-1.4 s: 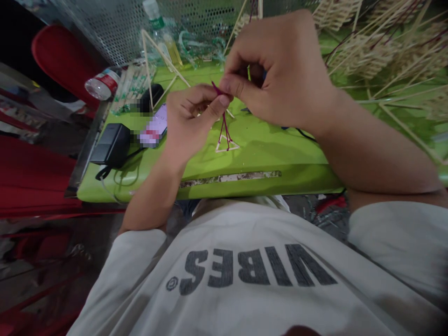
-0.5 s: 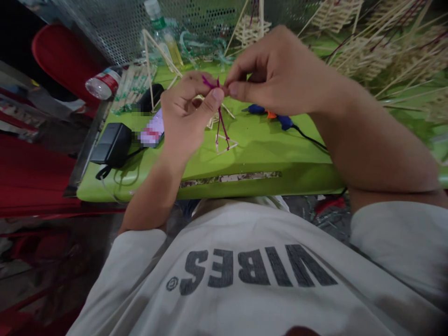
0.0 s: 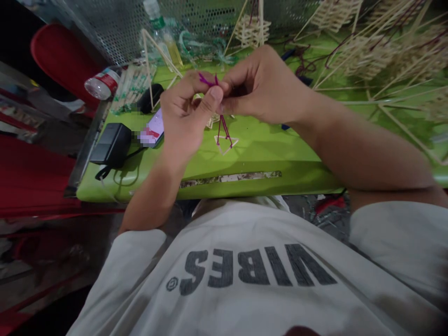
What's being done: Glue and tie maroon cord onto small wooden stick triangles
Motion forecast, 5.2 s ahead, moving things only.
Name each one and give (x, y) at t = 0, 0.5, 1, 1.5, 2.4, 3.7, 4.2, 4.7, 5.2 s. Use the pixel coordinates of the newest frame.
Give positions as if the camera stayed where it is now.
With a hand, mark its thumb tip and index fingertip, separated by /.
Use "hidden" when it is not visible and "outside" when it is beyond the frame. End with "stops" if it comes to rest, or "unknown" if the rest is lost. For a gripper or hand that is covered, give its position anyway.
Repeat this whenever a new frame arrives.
small wooden stick triangle with maroon cord: (225, 143) (227, 136) (227, 136) (216, 125) (227, 112) (223, 78) (223, 78) (249, 110) (250, 114)
left hand: (224, 85)/(221, 87) (231, 99)/(220, 111) (236, 99)/(226, 111) (220, 77)/(213, 97) (203, 73)/(199, 70) (221, 80)/(207, 84) (220, 92)/(205, 90) (235, 104)/(231, 97) (240, 107)/(240, 103)
right hand: (211, 117)/(236, 114) (213, 108)/(228, 102) (208, 91)/(227, 90) (222, 7)/(254, 19) (227, 97)/(227, 97) (250, 145)/(234, 154) (229, 77)/(242, 75) (250, 110)/(262, 107) (258, 108)/(263, 110)

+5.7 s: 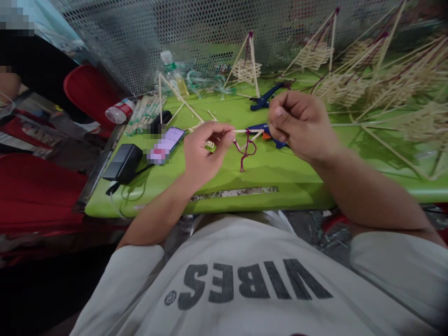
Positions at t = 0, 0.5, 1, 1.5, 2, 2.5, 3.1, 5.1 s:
small wooden stick triangle with maroon cord: (247, 139) (244, 136) (253, 136) (251, 138) (248, 134) (247, 136) (248, 130) (249, 120)
left hand: (237, 133)/(234, 134) (235, 128)/(231, 130) (243, 134)/(239, 137) (245, 135)/(238, 143) (236, 132)/(232, 127) (240, 138)/(231, 127) (255, 162)/(236, 119) (241, 162)/(240, 154)
right hand: (267, 109)/(275, 117) (254, 127)/(261, 133) (256, 118)/(264, 128) (255, 120)/(263, 129) (256, 121)/(260, 131) (257, 127)/(255, 134) (258, 127)/(256, 132) (260, 118)/(261, 123)

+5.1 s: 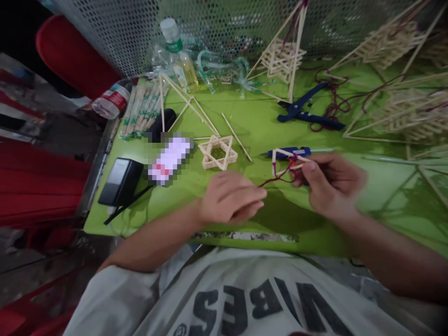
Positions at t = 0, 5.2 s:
small wooden stick triangle with maroon cord: (285, 163) (392, 190)
left hand: (266, 220)/(268, 217) (164, 219)/(161, 216)
right hand: (300, 165)/(297, 165) (427, 202)/(417, 206)

